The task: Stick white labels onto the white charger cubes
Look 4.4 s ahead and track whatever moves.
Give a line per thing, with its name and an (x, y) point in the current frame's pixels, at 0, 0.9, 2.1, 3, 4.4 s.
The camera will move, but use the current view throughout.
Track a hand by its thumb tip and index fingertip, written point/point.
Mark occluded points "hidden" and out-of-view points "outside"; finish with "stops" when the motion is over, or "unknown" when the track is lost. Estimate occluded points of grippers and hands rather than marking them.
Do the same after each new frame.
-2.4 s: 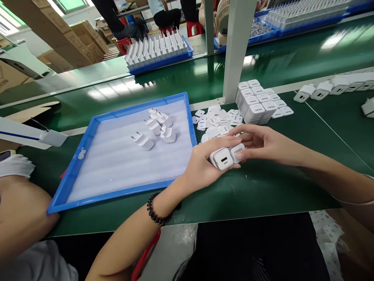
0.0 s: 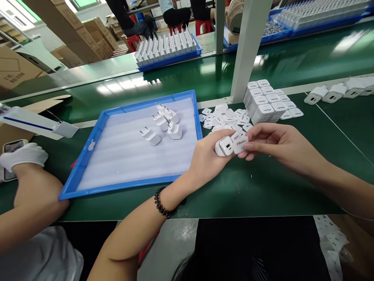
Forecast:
pair of white charger cubes: (230, 144) (232, 150) (236, 154) (241, 160) (239, 160)
white label: (240, 144) (235, 150) (237, 154) (237, 161) (235, 160)
left hand: (242, 151)/(238, 135) (242, 150)/(243, 140) (244, 154)/(246, 142) (257, 172)/(259, 154) (251, 173)/(254, 159)
right hand: (242, 149)/(243, 143) (237, 154)/(241, 150) (232, 155)/(253, 158) (234, 156)/(232, 153) (226, 175)/(225, 151)

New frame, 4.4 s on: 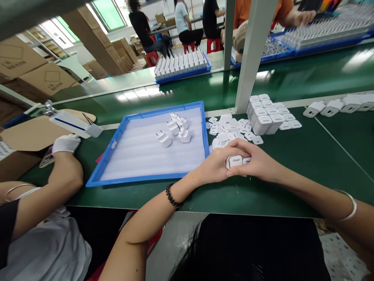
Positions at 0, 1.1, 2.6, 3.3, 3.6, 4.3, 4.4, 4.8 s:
white charger cube: hidden hidden (224, 143) (218, 139) (221, 144) (229, 150) (226, 147) (229, 150)
white charger cube: hidden hidden (235, 139) (233, 137) (236, 140) (245, 149) (243, 147) (241, 151)
white label: hidden hidden hidden (247, 150) (253, 130) (251, 133) (250, 134) (252, 136)
left hand: (249, 173)/(252, 161) (175, 145)/(185, 136) (236, 144)/(232, 133) (238, 145)/(232, 132) (240, 148)/(232, 130) (249, 161)/(244, 143) (247, 160)/(243, 142) (244, 161)/(243, 146)
right hand: (227, 173)/(227, 154) outside (239, 145)/(235, 130) (246, 155)/(250, 150) (249, 133)/(251, 132) (249, 135)/(252, 135) (247, 139)/(251, 138) (250, 140)/(252, 141)

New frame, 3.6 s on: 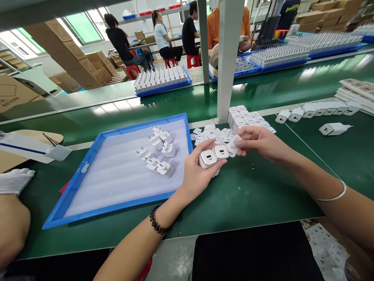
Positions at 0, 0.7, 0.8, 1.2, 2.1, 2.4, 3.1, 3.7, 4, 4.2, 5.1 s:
white charger cube: (207, 158) (215, 163) (213, 161) (215, 163) (216, 168) (217, 169) (221, 173) (222, 174) (221, 173) stops
white charger cube: (221, 152) (231, 161) (228, 159) (228, 163) (229, 160) (229, 160) stops
white label: (236, 141) (234, 145) (233, 146) (236, 147) (233, 158) stops
left hand: (226, 161)/(216, 143) (236, 173)/(229, 155) (234, 172)/(228, 154) (231, 173)/(229, 158) (233, 169)/(229, 153) (233, 169)/(230, 154) (230, 172)/(229, 155) (233, 174)/(231, 160) (236, 173)/(232, 161) (236, 174)/(231, 161) (235, 172)/(229, 157)
right hand: (233, 145)/(234, 143) (232, 148)/(235, 147) (231, 151)/(235, 150) (235, 151)/(237, 152) (231, 163)/(239, 161) (232, 162)/(239, 161) (230, 164)/(242, 162) (229, 163)/(242, 160) (228, 164)/(240, 160) (228, 164)/(241, 161) (228, 162)/(244, 159)

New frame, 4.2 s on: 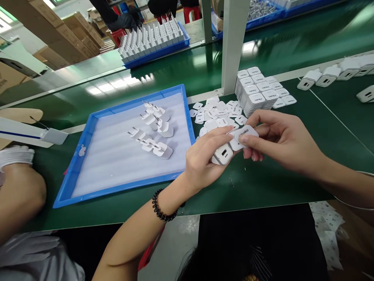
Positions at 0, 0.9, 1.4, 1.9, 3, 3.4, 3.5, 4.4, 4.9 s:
white charger cube: (236, 140) (238, 140) (244, 145) (240, 144) (235, 139) (235, 140) (234, 140) (236, 139) (238, 139)
white label: (237, 139) (238, 139) (244, 144) (241, 143) hidden hidden hidden hidden hidden
white label: (248, 134) (248, 134) (257, 117) (258, 119) (231, 155) stops
left hand: (241, 155)/(237, 140) (240, 154)/(234, 136) (248, 162)/(242, 143) (245, 159)/(236, 138) (240, 156)/(233, 132) (238, 154)/(233, 133) (238, 154)/(233, 133) (237, 155)/(234, 134) (235, 155)/(236, 134)
right hand: (233, 144)/(250, 141) (233, 142)/(253, 137) (250, 113)/(263, 117) (256, 113)/(262, 117) (233, 154)/(245, 158) (233, 155)/(246, 160) (232, 155)/(245, 158) (227, 158)/(248, 160) (226, 156)/(247, 160)

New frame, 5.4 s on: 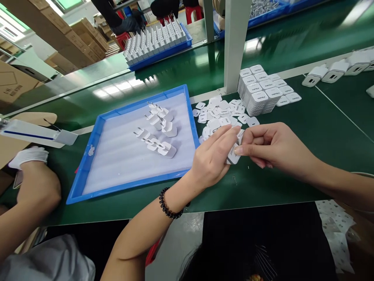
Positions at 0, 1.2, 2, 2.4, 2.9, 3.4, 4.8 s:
white charger cube: (233, 155) (236, 159) (229, 149) (230, 150) (221, 144) (222, 145) (216, 142)
white label: (235, 153) (237, 159) (230, 147) (232, 149) (223, 143) (223, 144) (217, 140)
left hand: (236, 153)/(241, 132) (242, 155)/(242, 137) (243, 148)/(241, 134) (242, 150)/(242, 136) (249, 150)/(226, 122) (245, 149)/(224, 127) (249, 150)/(221, 135)
right hand: (227, 153)/(252, 158) (230, 153)/(251, 160) (226, 157)/(246, 157) (225, 160)/(248, 159) (233, 155)/(225, 141) (236, 156)/(221, 152) (242, 142)/(238, 133)

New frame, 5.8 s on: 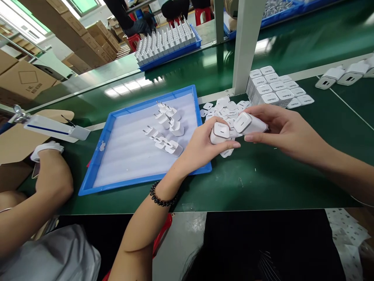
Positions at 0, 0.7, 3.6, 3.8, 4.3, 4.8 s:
white charger cube: (220, 133) (226, 143) hidden hidden hidden hidden
white charger cube: (250, 124) (244, 141) hidden hidden hidden hidden
bunch of white charger cubes: hidden hidden outside outside outside (340, 122)
left hand: (243, 145)/(229, 133) (227, 147)/(228, 140) (253, 153)/(256, 156) (251, 152)/(258, 155) (259, 168)/(260, 168) (264, 193)/(262, 190)
right hand: (243, 138)/(241, 120) (240, 150)/(231, 136) outside outside outside (321, 129)/(354, 111)

